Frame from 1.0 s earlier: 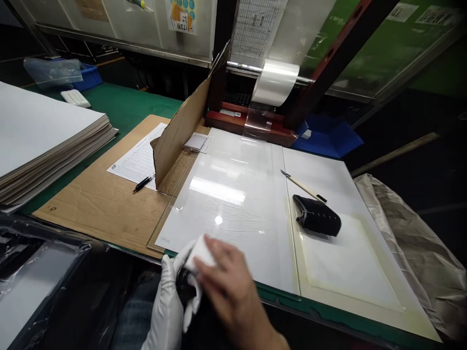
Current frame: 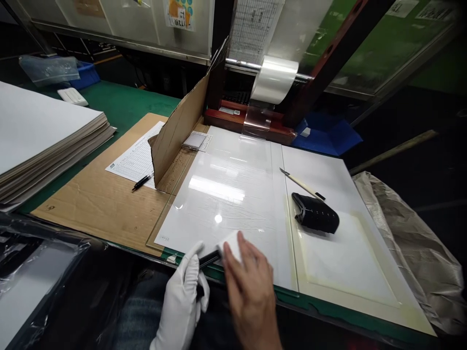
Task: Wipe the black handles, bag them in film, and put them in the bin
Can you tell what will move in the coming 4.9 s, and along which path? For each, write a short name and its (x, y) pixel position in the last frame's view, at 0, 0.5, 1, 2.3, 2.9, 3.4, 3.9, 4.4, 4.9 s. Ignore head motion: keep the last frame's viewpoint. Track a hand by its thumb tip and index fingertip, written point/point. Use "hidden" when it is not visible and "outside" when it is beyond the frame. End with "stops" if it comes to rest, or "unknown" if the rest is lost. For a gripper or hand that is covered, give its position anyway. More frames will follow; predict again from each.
white sponge pad: (231, 247) (224, 291) (226, 278) (226, 253) (253, 285) (212, 271) (193, 273) (195, 271) (194, 185)
curved black handle: (207, 261) (207, 274) (206, 294) (197, 286) (207, 280) (195, 288) (183, 295) (174, 301) (161, 282)
right hand: (227, 269)/(218, 248) (229, 289)/(213, 267) (224, 289)/(212, 264) (231, 277)/(217, 251) (258, 272)/(234, 252) (212, 302)/(192, 285) (207, 292)/(187, 274) (203, 281)/(184, 260) (177, 197)/(184, 181)

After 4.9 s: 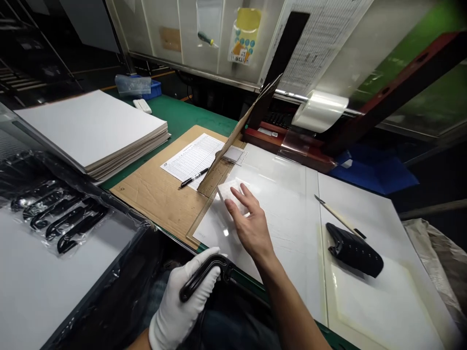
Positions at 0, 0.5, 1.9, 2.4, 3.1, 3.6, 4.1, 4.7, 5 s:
curved black handle: (207, 269) (246, 283) hidden hidden (232, 218) (231, 225) (234, 243) (278, 233) (275, 226)
clear film sheet: (298, 144) (298, 144) (298, 144) (298, 144) (298, 144) (293, 157) (292, 160) (277, 231) (293, 237)
roll of clear film: (320, 112) (320, 112) (320, 112) (320, 112) (320, 112) (320, 112) (320, 112) (339, 109) (340, 113)
left hand: (218, 268)/(220, 249) (290, 312)/(274, 276) unknown
right hand: (227, 201)/(231, 189) outside outside unknown

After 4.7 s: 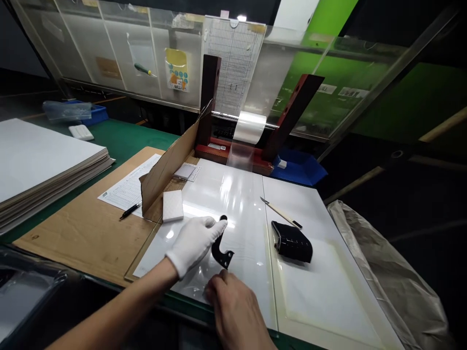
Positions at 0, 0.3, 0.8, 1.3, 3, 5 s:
white sponge pad: (173, 205) (173, 205) (173, 205) (173, 205) (173, 205) (211, 293)
curved black handle: (218, 245) (223, 236) stops
curved black handle: hidden hidden hidden hidden (162, 280) (177, 324)
clear film sheet: (219, 243) (228, 246) (227, 228) stops
left hand: (230, 218)/(214, 235) (211, 252)/(220, 242) (216, 227)/(209, 242) (212, 219)/(213, 216) (153, 287)/(163, 288) (184, 332)/(190, 305)
right hand: (218, 288)/(210, 294) (216, 302)/(210, 311) (235, 233)/(235, 229) (242, 237)/(238, 235) (193, 257)/(196, 260) (195, 329)/(189, 301)

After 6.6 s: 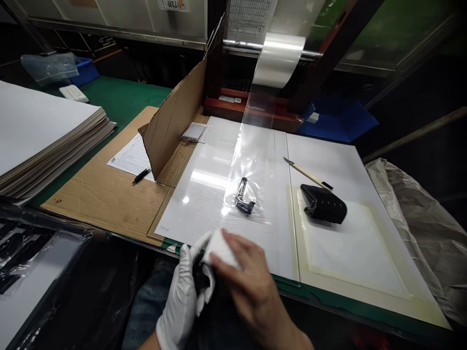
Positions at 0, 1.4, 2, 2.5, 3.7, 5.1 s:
white sponge pad: (221, 251) (233, 276) (224, 254) (230, 255) (204, 306) (199, 228)
curved black handle: hidden (206, 271) (203, 244) (211, 275) hidden (180, 275)
right hand: (231, 272)/(209, 255) (237, 277)/(223, 257) (230, 261)/(236, 237) (242, 266)/(225, 244) outside/(222, 287) (195, 240)/(185, 220)

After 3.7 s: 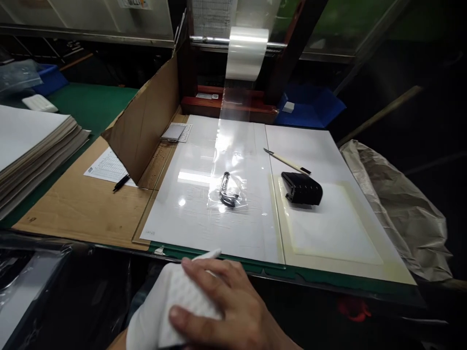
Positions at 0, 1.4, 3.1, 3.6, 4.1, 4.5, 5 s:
white sponge pad: (186, 303) (179, 229) (176, 180) stops
curved black handle: hidden (168, 278) hidden (387, 282) (261, 233) (235, 176) (233, 192)
left hand: (212, 283)/(212, 280) (177, 268)/(178, 242) outside outside/(435, 284) (253, 240)/(267, 241) (217, 213)/(217, 195) (210, 202)/(211, 204)
right hand: (196, 349)/(197, 282) (176, 241)/(164, 223) unknown

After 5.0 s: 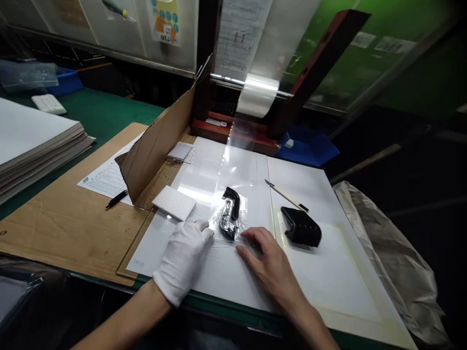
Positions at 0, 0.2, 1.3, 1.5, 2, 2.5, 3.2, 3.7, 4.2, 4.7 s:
craft knife with cream handle: (286, 196) (286, 196) (286, 196) (286, 196) (294, 184) (257, 170) (275, 187) (289, 197) stops
clear film sheet: (229, 214) (231, 216) (230, 233) (230, 235) (228, 230) (227, 234) (228, 234) (228, 227) (226, 239) (230, 242)
left hand: (209, 232)/(209, 233) (209, 233)/(209, 241) (238, 214)/(238, 209) (241, 241)/(239, 208) (238, 246)/(237, 211) (226, 178)/(230, 150) (226, 180)/(228, 169) (229, 181)/(230, 171) (231, 209)/(236, 208) (231, 242)/(218, 252)
right hand: (240, 239)/(240, 236) (245, 245)/(241, 250) (260, 269)/(253, 258) (287, 202)/(282, 199) (283, 180)/(286, 183) (251, 170)/(245, 169) (271, 180)/(271, 179) (237, 185)/(241, 191) (251, 219)/(256, 194) (258, 253)/(244, 249)

